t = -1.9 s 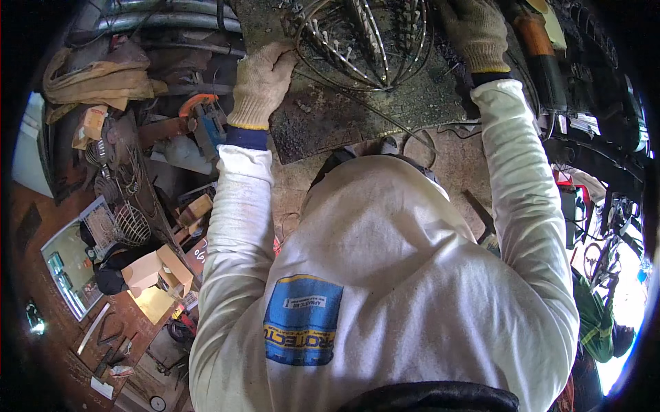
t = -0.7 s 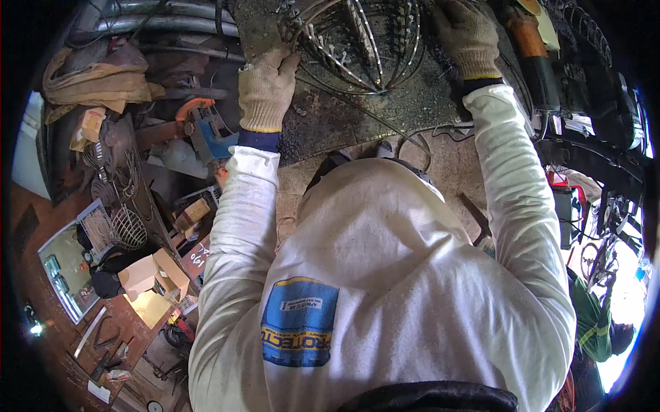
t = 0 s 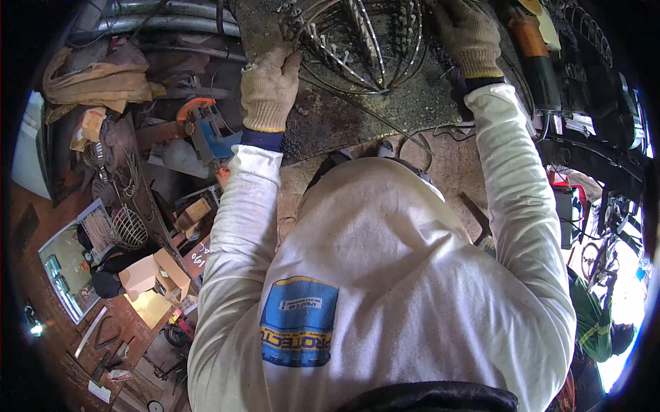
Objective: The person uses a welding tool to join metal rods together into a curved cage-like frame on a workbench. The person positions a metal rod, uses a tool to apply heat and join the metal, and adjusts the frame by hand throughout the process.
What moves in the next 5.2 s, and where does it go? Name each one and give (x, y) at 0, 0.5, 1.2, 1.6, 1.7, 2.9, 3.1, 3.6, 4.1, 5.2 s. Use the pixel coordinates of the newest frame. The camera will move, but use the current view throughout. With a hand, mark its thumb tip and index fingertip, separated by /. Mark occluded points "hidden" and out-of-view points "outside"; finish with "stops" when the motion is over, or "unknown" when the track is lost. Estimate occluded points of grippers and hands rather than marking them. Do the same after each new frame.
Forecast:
curved metal rod: hidden (339, 3) (351, 1) (355, 1) (355, 1) outside outside hidden hidden (350, 2)
left hand: (298, 56)/(289, 52) (297, 56)/(290, 52) (286, 61)/(288, 56) (278, 68)/(281, 57) (279, 67)/(280, 56) (289, 55)/(281, 53) stops
right hand: (439, 7)/outside (435, 9)/(443, 7) (431, 12)/(438, 10) (430, 15)/(440, 16) (430, 15)/(438, 16) (463, 9)/(470, 13) (459, 4)/(471, 10) outside (446, 16)/(437, 1) (441, 12)/outside

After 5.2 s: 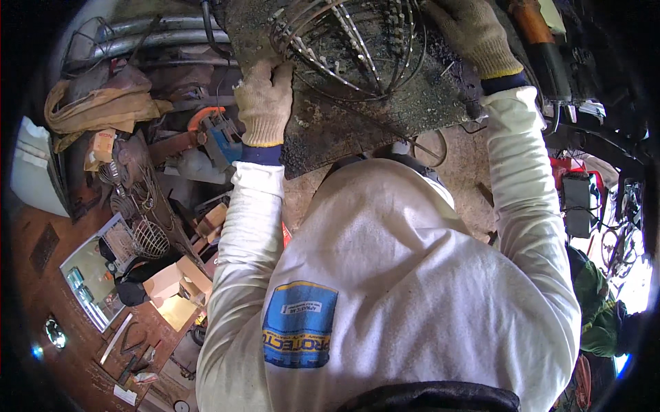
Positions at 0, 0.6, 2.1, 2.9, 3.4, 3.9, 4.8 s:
curved metal rod: (335, 5) (345, 3) (349, 3) (349, 3) (350, 5) (349, 6) (337, 10)
left hand: (287, 67)/(281, 63) (290, 69)/(283, 66) (288, 50)/(285, 45) (291, 50)/(284, 44) (289, 51)/(285, 44) (284, 55)/(285, 46) (290, 51)/(287, 38)
right hand: (432, 4)/outside (427, 2)/outside (424, 2)/outside (423, 2)/outside (421, 6)/outside (418, 7)/outside outside

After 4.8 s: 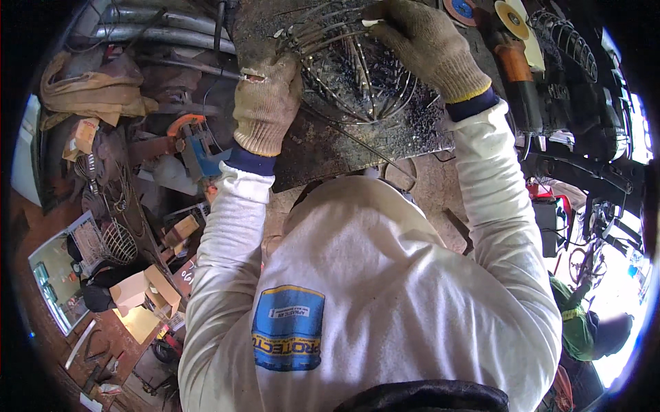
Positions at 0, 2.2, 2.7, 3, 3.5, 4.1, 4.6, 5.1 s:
small white chalk piece: (371, 22) hidden hidden (455, 44) stops
left hand: (296, 68)/(295, 55) (294, 70)/(295, 62) (284, 71)/(276, 62) (307, 128)/(301, 110) (308, 382)/(337, 384) outside (487, 324)/(511, 311) (402, 183)/(409, 166)
right hand: (381, 26)/(376, 9) (455, 25)/(460, 14) (441, 61)/(444, 46) (449, 112)/(452, 97) (435, 190)/(440, 178) (522, 174)/(532, 170) (572, 146)/(574, 159) (607, 170)/(606, 169)

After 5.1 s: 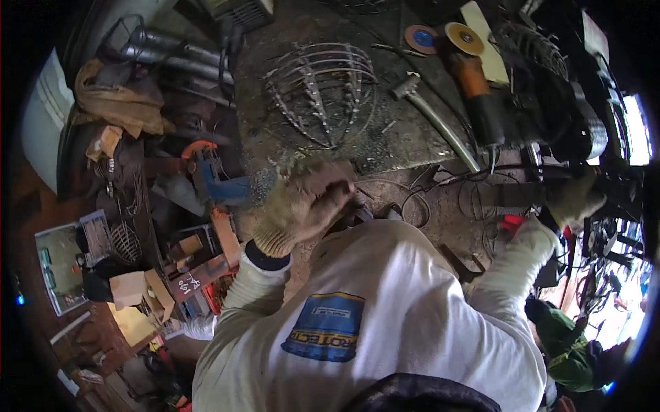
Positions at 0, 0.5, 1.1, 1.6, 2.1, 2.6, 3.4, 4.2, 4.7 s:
welding electrode holder: (588, 185) (583, 51) (490, 3) (480, 16) (479, 18) (451, 6) (439, 5) (434, 8) (432, 9)
left hand: (345, 190)/(348, 175) (289, 85)/(285, 79) (289, 93)/(288, 81) stops
right hand: (590, 169)/(590, 169) (575, 110)/(589, 82) (511, 57)/(501, 43) (503, 68)/(490, 67) (498, 56)/(493, 36) (490, 62)/(480, 53) (482, 52)/(474, 44) (476, 55)/(472, 47) (475, 59)/(472, 52)

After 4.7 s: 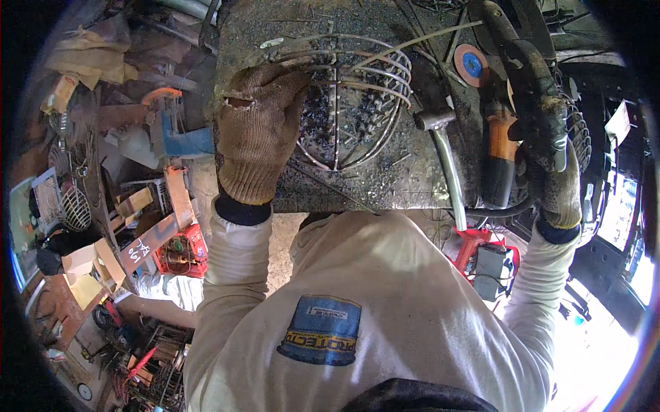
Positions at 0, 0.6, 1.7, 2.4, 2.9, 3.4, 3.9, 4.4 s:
welding electrode holder: (531, 82) (525, 80) hidden (540, 70) (526, 75) (519, 76) (522, 94) (542, 88)
left hand: (294, 90)/(302, 72) (295, 92)/(306, 72) (295, 90)/(301, 69) (299, 89)/(303, 67) (300, 93)/(302, 75) (290, 89)/(303, 76) (291, 93)/(304, 69) (219, 143)/(212, 134)
right hand: (527, 142)/(525, 126) (524, 140)/(521, 122) (525, 130)/(516, 116) (540, 140)/(539, 118) (528, 135)/(520, 113) (522, 127)/(516, 112) (534, 136)/(540, 106) (534, 140)/(533, 117)

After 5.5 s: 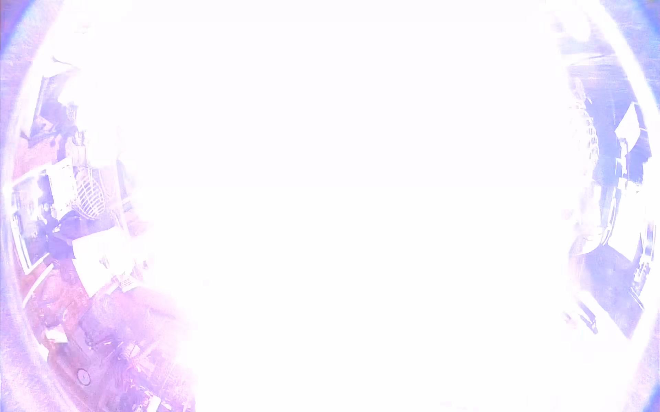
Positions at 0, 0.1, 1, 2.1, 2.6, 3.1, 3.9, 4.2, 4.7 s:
welding electrode holder: hidden hidden hidden hidden (527, 110) (538, 108) (592, 245) (570, 325) (581, 266)
left hand: (255, 168)/(245, 154) (254, 168)/(243, 154) (249, 183)/(233, 172) (251, 170)/(245, 159) (251, 174)/(244, 166) (243, 169)/(237, 166) (227, 150)/(227, 134) (237, 138)/(231, 129) (243, 143)/(236, 129)
right hand: (502, 123)/(496, 103) (501, 127)/(496, 104) (522, 128)/(517, 99) (506, 136)/(507, 104) (514, 129)/(511, 102) (531, 145)/(520, 123) (564, 272)/(575, 240) (564, 323)/(574, 315) (574, 256)/(573, 259)

